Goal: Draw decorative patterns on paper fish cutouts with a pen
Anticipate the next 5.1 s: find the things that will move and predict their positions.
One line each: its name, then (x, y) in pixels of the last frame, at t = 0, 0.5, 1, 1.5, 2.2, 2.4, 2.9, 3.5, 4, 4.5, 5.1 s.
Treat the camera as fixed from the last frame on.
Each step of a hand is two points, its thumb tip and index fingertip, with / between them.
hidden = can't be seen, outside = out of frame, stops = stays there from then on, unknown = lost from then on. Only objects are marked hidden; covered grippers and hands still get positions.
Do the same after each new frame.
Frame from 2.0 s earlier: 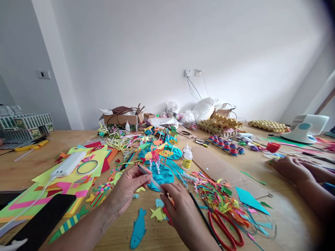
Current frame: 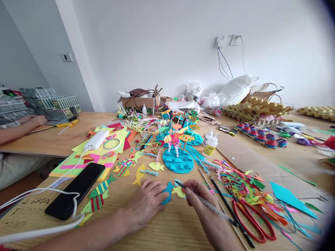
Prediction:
clear pen with black end: (206, 203) (202, 213) (208, 213) (206, 209) (183, 196) (183, 197) (181, 198) (181, 189) (181, 195) stops
blue paper fish cutout: (167, 194) (166, 195) (166, 194) (165, 195) (163, 195) (164, 195) (161, 194) stops
left hand: (162, 208)/(169, 197) (157, 205)/(165, 207) (155, 166)/(156, 169) (157, 204)/(162, 200) (154, 198)/(163, 201) (153, 199)/(162, 200) (155, 205)/(162, 203) (156, 205)/(162, 204) (156, 203)/(161, 203) (156, 203)/(161, 204) (154, 203)/(159, 205)
right hand: (183, 188)/(184, 192) (178, 198)/(177, 198) (184, 197)/(183, 199) (183, 199)/(182, 201) (168, 196)/(167, 196) (167, 195)/(165, 196) (166, 195)/(164, 196) (167, 192)/(164, 192) (166, 194)/(164, 195) stops

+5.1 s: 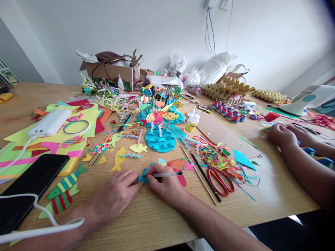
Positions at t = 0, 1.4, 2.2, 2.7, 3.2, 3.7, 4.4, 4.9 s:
right hand: (150, 177)/(147, 180) (150, 174)/(148, 176) (151, 175)/(148, 176) (151, 173)/(149, 175) (151, 171)/(149, 173) stops

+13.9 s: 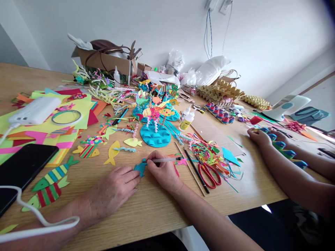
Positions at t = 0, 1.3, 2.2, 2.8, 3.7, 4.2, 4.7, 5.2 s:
clear pen with black end: (162, 160) (157, 172) (155, 173) (157, 173) stops
left hand: (136, 183)/(141, 183) (131, 187)/(134, 185) stops
right hand: (149, 161)/(148, 163) (142, 175)/(139, 177) (142, 175)/(138, 177) (143, 176)/(140, 178) stops

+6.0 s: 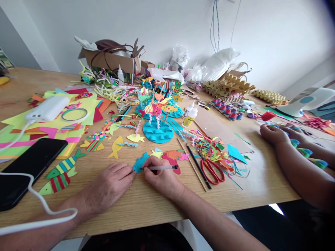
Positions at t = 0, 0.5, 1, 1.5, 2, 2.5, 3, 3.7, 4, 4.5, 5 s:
clear pen with black end: (159, 167) (159, 168) (159, 168) (161, 168) (160, 167) (161, 165) (160, 165) (161, 165) (161, 164) (162, 156) (162, 163)
right hand: (146, 169)/(144, 171) (146, 170)/(143, 173) (146, 170)/(144, 173) (147, 170)/(145, 173) (147, 171)/(145, 173) (148, 169)/(147, 170) (147, 170)/(145, 171) (148, 169)/(147, 171) (149, 169)/(148, 170) (151, 165)/(149, 165) (150, 169)/(148, 170)

